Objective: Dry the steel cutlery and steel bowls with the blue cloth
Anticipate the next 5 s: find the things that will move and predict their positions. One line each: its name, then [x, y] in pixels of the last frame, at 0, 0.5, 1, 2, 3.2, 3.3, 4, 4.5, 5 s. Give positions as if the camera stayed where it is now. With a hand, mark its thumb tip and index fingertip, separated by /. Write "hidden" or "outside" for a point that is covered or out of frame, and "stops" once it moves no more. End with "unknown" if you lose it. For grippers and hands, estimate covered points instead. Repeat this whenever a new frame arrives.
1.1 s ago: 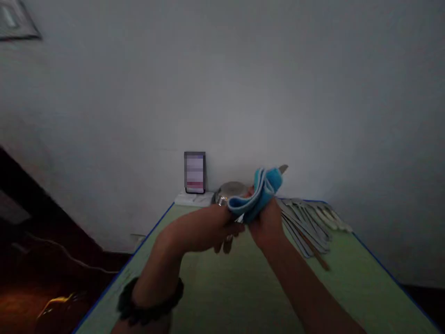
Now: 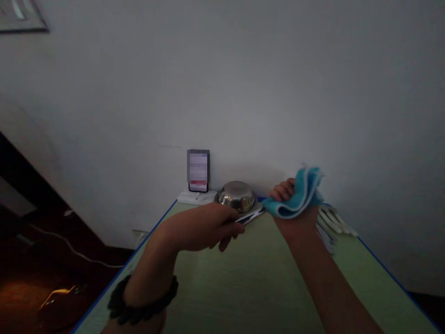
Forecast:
blue cloth: [299, 196] [286, 177] [313, 190] [332, 197] [302, 194] [300, 194] [289, 194] [321, 183] [363, 186]
steel table knife: [264, 210] [266, 203] [272, 206] [285, 206] [300, 190] [298, 190] [289, 192] [300, 214] [310, 232]
left hand: [245, 229]/[233, 243] [239, 228]/[228, 243] [243, 227]/[232, 241] [252, 227]/[240, 235] [273, 213]/[268, 220] [271, 213]/[266, 219] [267, 214]/[264, 223] [298, 246]/[286, 257] [307, 254]/[293, 256]
right hand: [306, 173]/[299, 190] [300, 173]/[291, 168] [321, 173]/[312, 182] [348, 175]/[333, 189] [327, 172]/[317, 192] [324, 171]/[314, 192] [297, 173]/[293, 195] [319, 164]/[319, 180] [383, 177]/[375, 174]

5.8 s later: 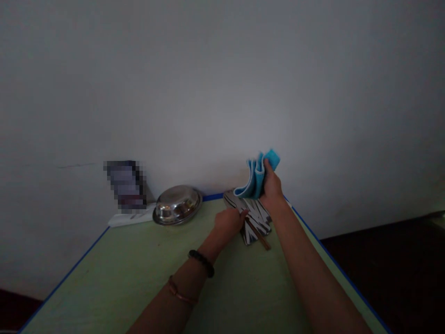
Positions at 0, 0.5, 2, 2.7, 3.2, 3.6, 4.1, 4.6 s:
blue cloth: [256, 175] [228, 181] [216, 172] [193, 219] [194, 191] [190, 191] [173, 213] [175, 221]
steel bowl: [177, 203] [181, 204] [173, 223] [187, 252] [184, 182] [180, 201] [171, 226] [170, 234]
left hand: [249, 212]/[239, 223] [182, 214]/[179, 189] [143, 209]/[161, 195] [162, 220]/[172, 222] [114, 180]/[131, 172] [133, 196]/[152, 180] [135, 200]/[142, 219] [144, 203]/[166, 193]
right hand: [265, 160]/[255, 162] [247, 173]/[233, 167] [240, 157]/[217, 152] [181, 214]/[190, 209] [192, 181]/[193, 186] [184, 185]/[188, 176] [169, 193]/[181, 189] [167, 204]/[177, 194]

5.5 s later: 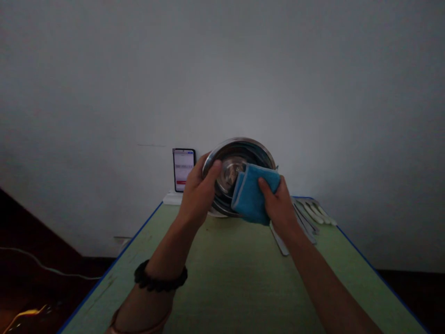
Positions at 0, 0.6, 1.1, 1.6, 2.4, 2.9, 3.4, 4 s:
blue cloth: [255, 193] [262, 194] [263, 188] [254, 194] [260, 197] [253, 197] [257, 207] [267, 184]
steel bowl: [239, 177] [244, 179] [249, 171] [240, 178] [248, 182] [245, 182] [241, 223] [251, 190]
left hand: [222, 163]/[223, 156] [227, 164]/[228, 149] [231, 164]/[228, 141] [220, 161]/[226, 151] [221, 161]/[235, 149] [231, 171]/[232, 151] [235, 194]/[252, 176] [238, 175]/[244, 161]
right hand: [262, 179]/[266, 182] [263, 180]/[264, 176] [275, 173]/[274, 170] [265, 178]/[265, 176] [259, 184]/[260, 180] [262, 182]/[259, 181] [254, 191]/[260, 186] [282, 176]/[274, 180]

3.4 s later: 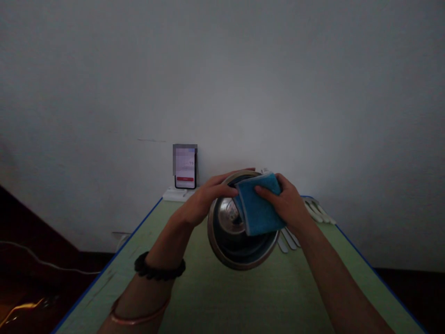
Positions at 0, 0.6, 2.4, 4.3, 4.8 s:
blue cloth: [259, 204] [270, 182] [244, 197] [248, 183] [258, 187]
steel bowl: [243, 220] [254, 188] [252, 184] [238, 180] [262, 229]
left hand: [239, 191]/[257, 173] [241, 172]/[247, 157] [237, 163]/[243, 159] [222, 159]/[230, 164] [261, 185]/[265, 197]
right hand: [257, 188]/[262, 184] [285, 174]/[277, 178] [236, 210]/[219, 193] [250, 198]/[249, 179] [258, 190]/[260, 180]

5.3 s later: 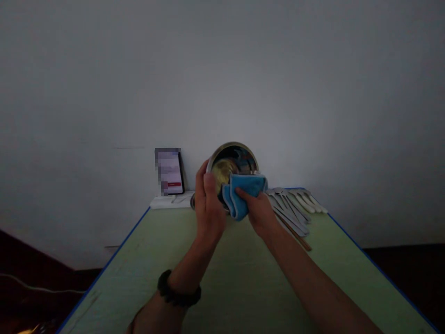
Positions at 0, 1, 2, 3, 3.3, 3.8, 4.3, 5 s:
blue cloth: [243, 194] [254, 194] [230, 216] [276, 186] [245, 198] [211, 170] [214, 183] [218, 184]
steel bowl: [233, 176] [235, 195] hidden [244, 199] [221, 212] [208, 193] [194, 195] [203, 194]
left hand: [208, 172]/[212, 159] [225, 180]/[233, 167] unknown
right hand: [240, 186]/[241, 185] [248, 187]/[252, 192] [221, 203]/[212, 207] [263, 179]/[270, 190] [231, 186]/[244, 199] [203, 163]/[208, 170] [218, 171]/[213, 159] [215, 165]/[214, 163]

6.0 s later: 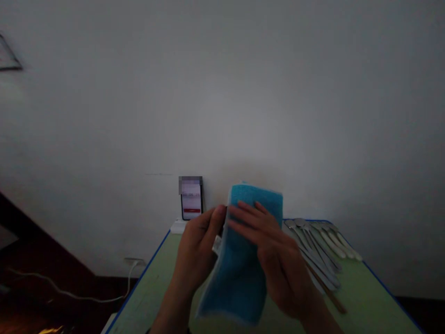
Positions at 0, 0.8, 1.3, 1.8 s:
blue cloth: [241, 252] [284, 232] [300, 224] [254, 238]
steel bowl: [240, 229] [247, 201] [272, 211] [248, 226]
left hand: [227, 211]/[227, 232] [216, 213]/[229, 225] [249, 220]/[255, 235] [227, 202]/[239, 217]

